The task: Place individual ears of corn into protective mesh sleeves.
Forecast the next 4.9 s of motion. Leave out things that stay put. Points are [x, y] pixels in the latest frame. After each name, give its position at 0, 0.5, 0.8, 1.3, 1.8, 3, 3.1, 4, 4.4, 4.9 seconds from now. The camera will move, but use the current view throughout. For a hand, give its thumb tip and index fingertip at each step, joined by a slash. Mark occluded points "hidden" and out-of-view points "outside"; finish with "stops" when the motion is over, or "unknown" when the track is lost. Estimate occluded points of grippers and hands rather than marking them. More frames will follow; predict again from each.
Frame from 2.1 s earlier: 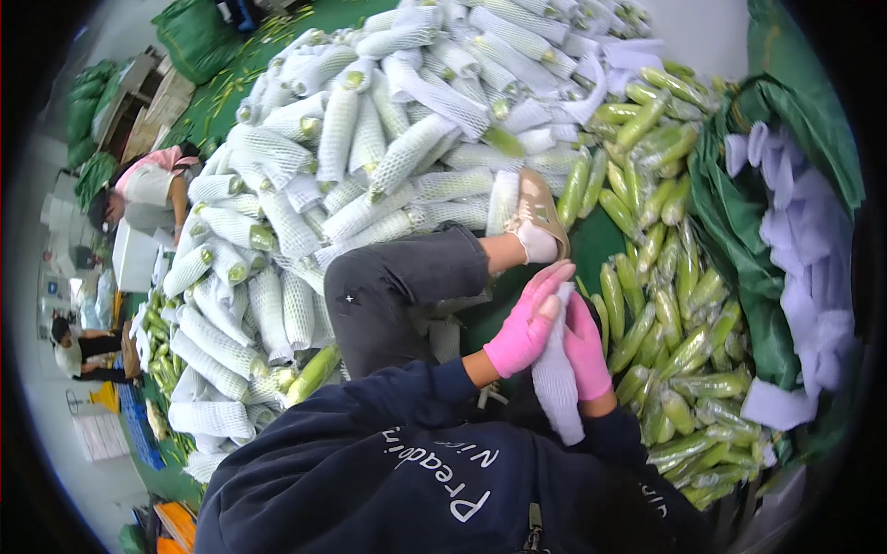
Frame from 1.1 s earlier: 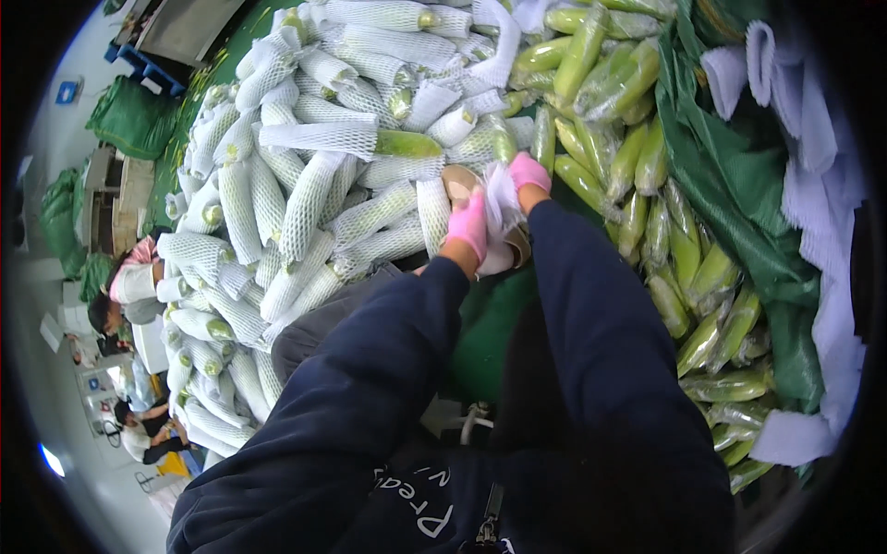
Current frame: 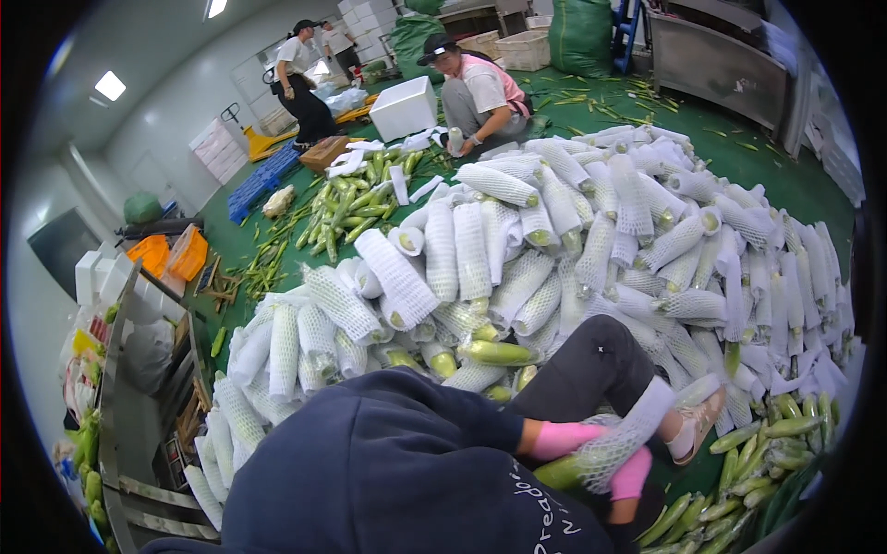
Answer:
white foam mesh sleeve: [626, 435] [663, 388] hidden hidden hidden hidden hidden hidden hidden hidden
plastic-wrapped ear of corn: [582, 464] [676, 399] hidden hidden hidden hidden hidden hidden hidden hidden
white foam mesh sleeve: [732, 302] [732, 302] [732, 302] [717, 307] [692, 361] [656, 282] [671, 232] hidden hidden hidden
plastic-wrapped ear of corn: [732, 346] [732, 346] [732, 346] [725, 362] [652, 444] [653, 296] [668, 242] hidden hidden hidden
white foam mesh sleeve: hidden hidden hidden hidden hidden hidden hidden hidden [655, 508] [616, 528]
left hand: [602, 446]/[613, 454] [650, 397]/[652, 400] [723, 269]/[728, 250] [708, 342]/[728, 339] [635, 416]/[675, 392] [664, 285]/[657, 288] [667, 249]/[679, 212] [617, 419]/[621, 431] [651, 525]/[698, 475] [667, 499]/[691, 478]
right hand: [623, 445]/[622, 438] [620, 492]/[639, 480] [623, 500]/[629, 491] [648, 508]/[650, 497] [626, 468]/[645, 444] [634, 510]/[631, 498] [631, 536]/[631, 525] unknown

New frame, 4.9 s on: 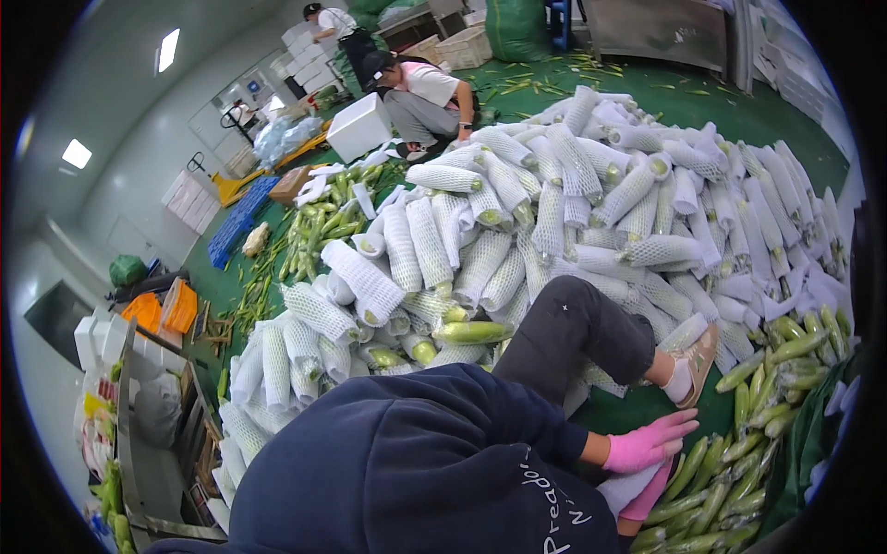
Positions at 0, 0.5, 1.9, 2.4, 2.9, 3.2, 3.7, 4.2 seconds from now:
white foam mesh sleeve: [628, 486] [645, 474] [616, 467] [634, 319] hidden hidden hidden hidden
plastic-wrapped ear of corn: hidden hidden [595, 470] [627, 325] hidden hidden hidden hidden
white foam mesh sleeve: hidden hidden hidden hidden hidden [771, 516] [634, 500] [663, 506]
left hand: [674, 448]/[696, 423] [667, 417]/[668, 432] [622, 443]/[635, 463] [581, 337]/[597, 323] [623, 256]/[631, 243] [665, 487]/[691, 482] [667, 470]/[679, 449] [673, 475]/[667, 483]
right hand: [674, 446]/[677, 428] [638, 489]/[655, 472] [640, 457]/[645, 445] [659, 512]/[661, 503] unknown

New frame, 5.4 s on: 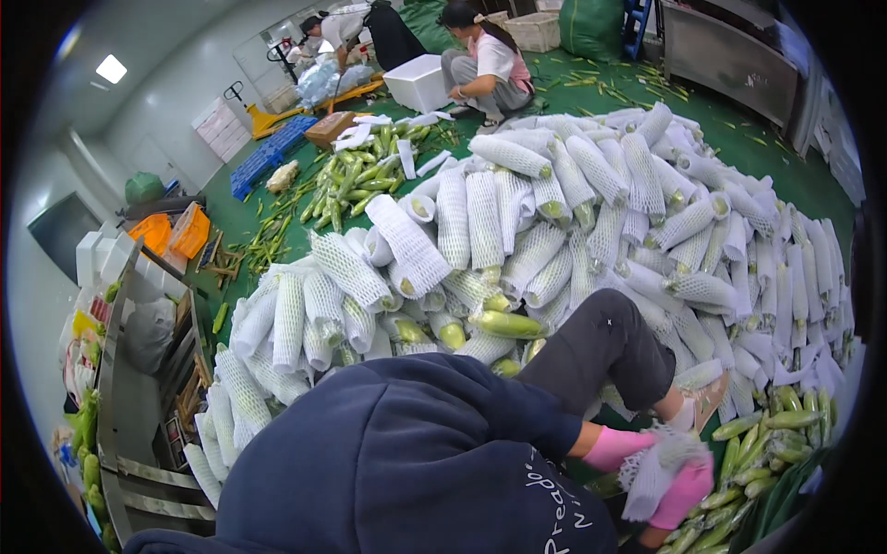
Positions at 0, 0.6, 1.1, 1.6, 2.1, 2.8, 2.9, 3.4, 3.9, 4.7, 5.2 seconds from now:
white foam mesh sleeve: [660, 471] [623, 518] [612, 484] hidden hidden hidden hidden hidden hidden hidden hidden
plastic-wrapped ear of corn: [631, 478] [608, 515] [599, 480] hidden hidden hidden hidden hidden hidden hidden hidden
white foam mesh sleeve: outside outside outside outside outside [600, 533] [610, 536] [607, 553] [664, 498] [650, 420] [781, 236]
plastic-wrapped ear of corn: hidden hidden hidden hidden hidden hidden hidden hidden [680, 532] [641, 425] [777, 234]
left hand: [665, 458]/[673, 474] [611, 496]/[605, 512] [618, 453]/[612, 477] [699, 188]/[706, 200] [672, 500]/[689, 502] [652, 522]/[650, 523] [649, 526]/[646, 525] [607, 553]/[609, 552] [677, 480]/[690, 472] [611, 398]/[616, 415] [722, 389]/[730, 391]
right hand: [695, 459]/[692, 450] [620, 516]/[623, 508] [597, 488]/[612, 474] [633, 551]/[645, 547] outside [638, 529]/[639, 533] [642, 546]/[642, 546] [609, 546]/[606, 551] [661, 542]/[691, 539] [635, 504]/[652, 496] unknown

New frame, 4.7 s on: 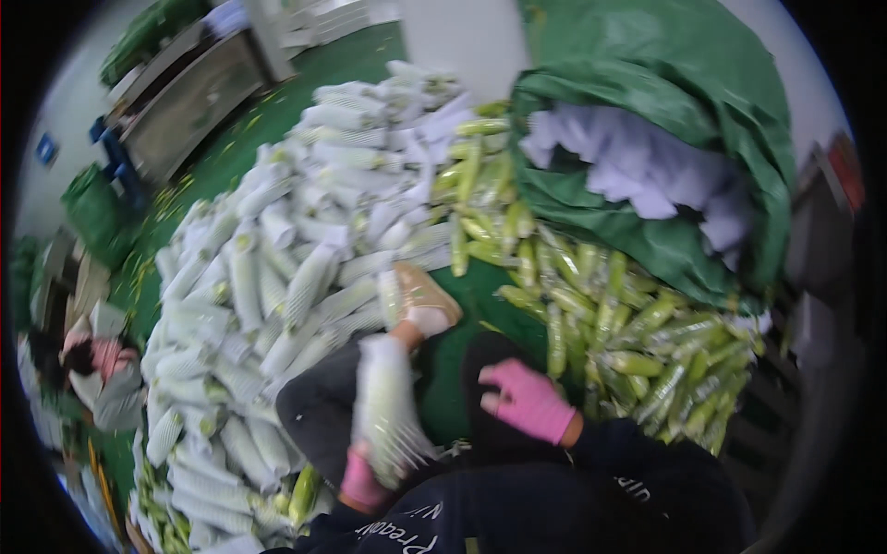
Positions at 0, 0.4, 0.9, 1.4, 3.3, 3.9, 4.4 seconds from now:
white foam mesh sleeve: [388, 409] [250, 216] hidden hidden hidden hidden hidden
plastic-wrapped ear of corn: [388, 422] [247, 220] hidden hidden hidden hidden hidden
white foam mesh sleeve: hidden hidden [565, 450] [552, 448] [566, 414] [508, 391] [355, 358]
plastic-wrapped ear of corn: hidden hidden hidden hidden [597, 373] [488, 434] [357, 370]
left hand: [367, 434]/[391, 421] [380, 313]/[390, 296] [545, 397]/[542, 348] [548, 393]/[549, 377] [547, 395]/[553, 372] [472, 399]/[504, 397] [329, 384]/[354, 377]
right hand: [491, 402]/[488, 381] [582, 152]/[597, 133] [529, 388]/[529, 375] [561, 393]/[548, 381] [592, 378]/[597, 361] [497, 361]/[493, 345] [491, 386]/[490, 361]

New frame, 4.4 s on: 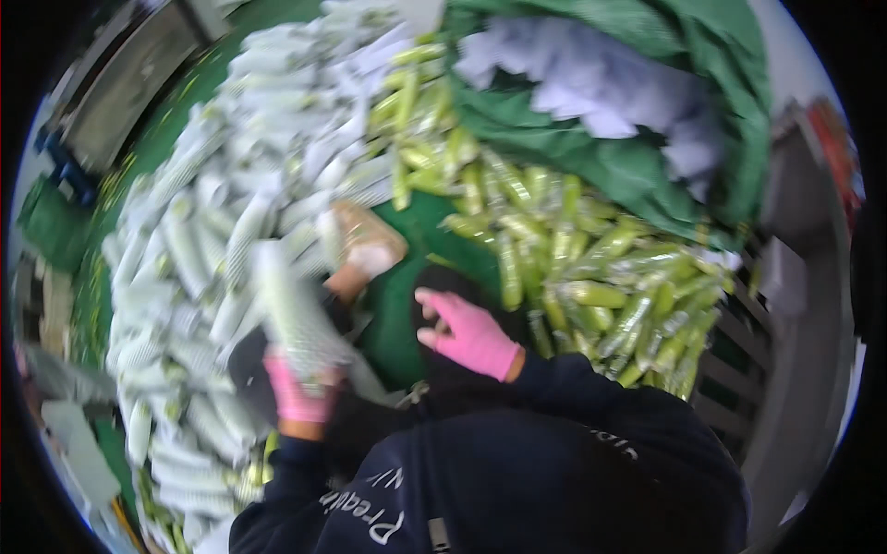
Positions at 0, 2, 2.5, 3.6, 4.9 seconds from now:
white foam mesh sleeve: hidden [559, 324] [509, 332] [169, 210] hidden
plastic-wrapped ear of corn: hidden [605, 294] [550, 312] [170, 219] hidden
left hand: [273, 346]/[298, 334] [535, 305]/[545, 307] [493, 307]/[493, 288] [167, 267]/[185, 243] [530, 318]/[533, 322]
right hand: [440, 329]/[435, 301] [581, 317]/[587, 292] [547, 331]/[575, 295] [545, 204]/[541, 179] [563, 325]/[580, 310]

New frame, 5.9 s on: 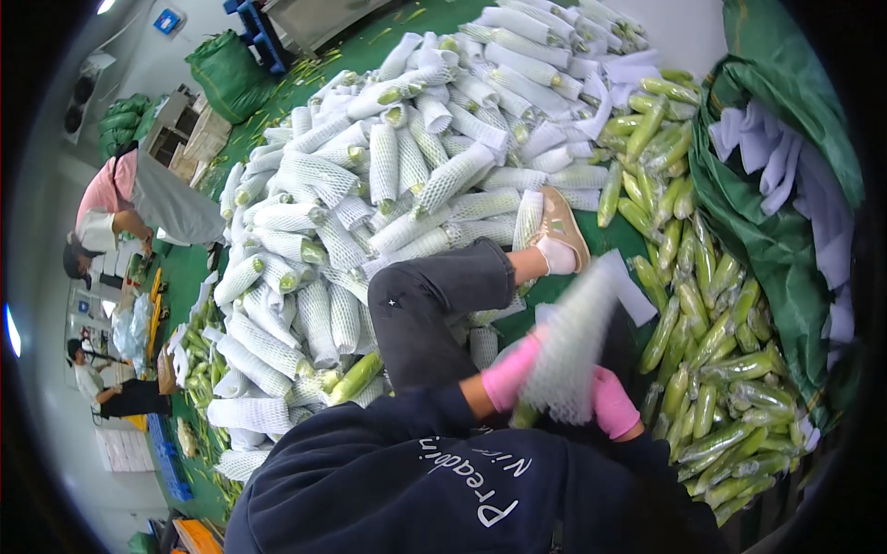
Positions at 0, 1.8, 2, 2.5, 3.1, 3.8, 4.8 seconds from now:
white foam mesh sleeve: [628, 288] [648, 424] [648, 428] [718, 396] [660, 306] [652, 308] [636, 397]
plastic-wrapped ear of corn: hidden hidden hidden hidden hidden [617, 373] [610, 410]
left hand: [537, 322]/[568, 325] [646, 412]/[647, 409] [634, 433]/[641, 420] [703, 422]/[702, 355] [657, 339]/[631, 283] [609, 361]/[631, 311] [612, 391]/[618, 401]
right hand: [578, 373]/[572, 368] [654, 422]/[659, 417] [638, 434]/[643, 432] [681, 383]/[686, 372] [623, 311]/[627, 296] [639, 309]/[643, 291] [635, 400]/[642, 384]

